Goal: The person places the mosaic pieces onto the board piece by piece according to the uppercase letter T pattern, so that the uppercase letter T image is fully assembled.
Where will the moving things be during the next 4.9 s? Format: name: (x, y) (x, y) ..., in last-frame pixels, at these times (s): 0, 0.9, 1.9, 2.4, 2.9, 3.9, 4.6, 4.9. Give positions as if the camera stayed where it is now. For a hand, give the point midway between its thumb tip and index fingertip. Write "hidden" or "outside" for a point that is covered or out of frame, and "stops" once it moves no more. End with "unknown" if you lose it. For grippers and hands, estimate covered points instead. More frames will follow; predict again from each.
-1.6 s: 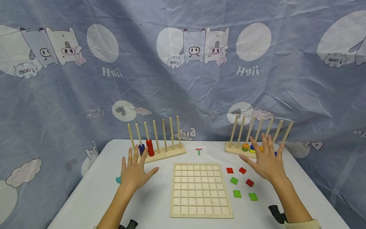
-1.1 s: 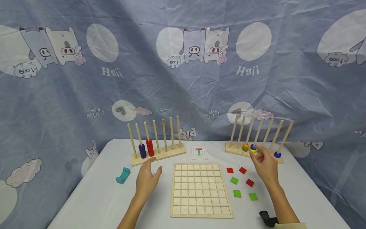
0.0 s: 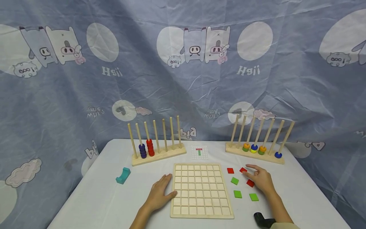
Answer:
red square mosaic tile: (243, 170) (243, 170) (226, 169) (209, 172) (204, 173) stops
right hand: (249, 169) (249, 172) (231, 171) (213, 173) (209, 173) (209, 173) (209, 173) (212, 173)

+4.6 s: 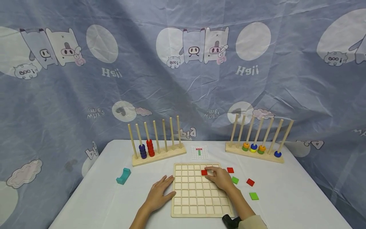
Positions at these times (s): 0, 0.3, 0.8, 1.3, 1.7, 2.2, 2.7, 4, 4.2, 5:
red square mosaic tile: (230, 170) (230, 170) (230, 170) (230, 170) (230, 170) (230, 170) (230, 170) (227, 172) (223, 174) (205, 177)
right hand: (209, 173) (212, 172) (232, 168) (237, 168) (236, 168) (235, 169) (235, 170) (231, 173) (228, 176) (209, 178)

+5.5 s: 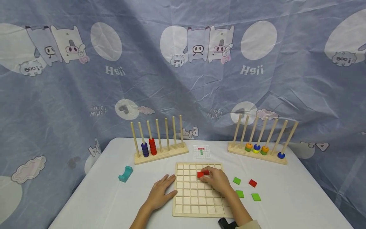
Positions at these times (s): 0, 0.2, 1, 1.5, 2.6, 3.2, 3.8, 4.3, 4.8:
right hand: (204, 175) (204, 174) (204, 172) (204, 173) (207, 172) (237, 174) (258, 180) (258, 182) (258, 184)

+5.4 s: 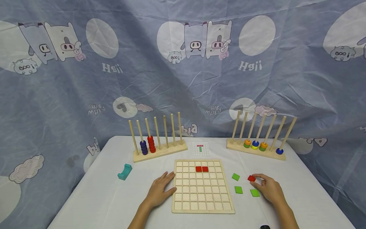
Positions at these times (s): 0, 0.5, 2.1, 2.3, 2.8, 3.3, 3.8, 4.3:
red square mosaic tile: (252, 179) (252, 178) (228, 179) (218, 180) (199, 180) (192, 173) (192, 169) (192, 169)
right hand: (257, 181) (257, 179) (232, 180) (223, 181) (203, 181) (196, 174) (196, 169) (196, 169)

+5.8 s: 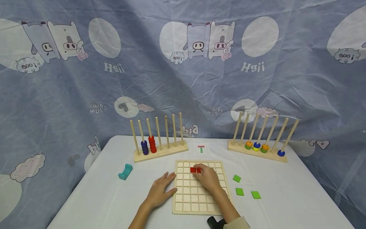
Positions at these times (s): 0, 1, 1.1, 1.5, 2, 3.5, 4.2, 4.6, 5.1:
green square mosaic tile: (237, 179) (237, 179) (237, 179) (237, 179) (237, 178) (236, 177) (217, 178) (203, 179) (197, 179)
right hand: (198, 170) (239, 176) (240, 177) (241, 178) (241, 179) (240, 177) (220, 178) (206, 180) (201, 179)

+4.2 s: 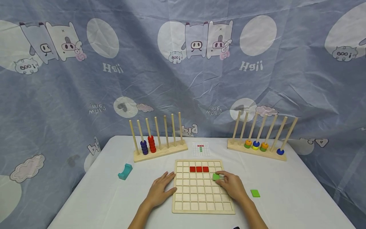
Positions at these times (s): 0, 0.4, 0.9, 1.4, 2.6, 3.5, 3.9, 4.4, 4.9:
green square mosaic tile: (216, 177) (203, 179) (197, 178) (199, 175) stops
right hand: (220, 177) (206, 179) (200, 178) (202, 176) (203, 175) (239, 182) (257, 189) (262, 193) (261, 194)

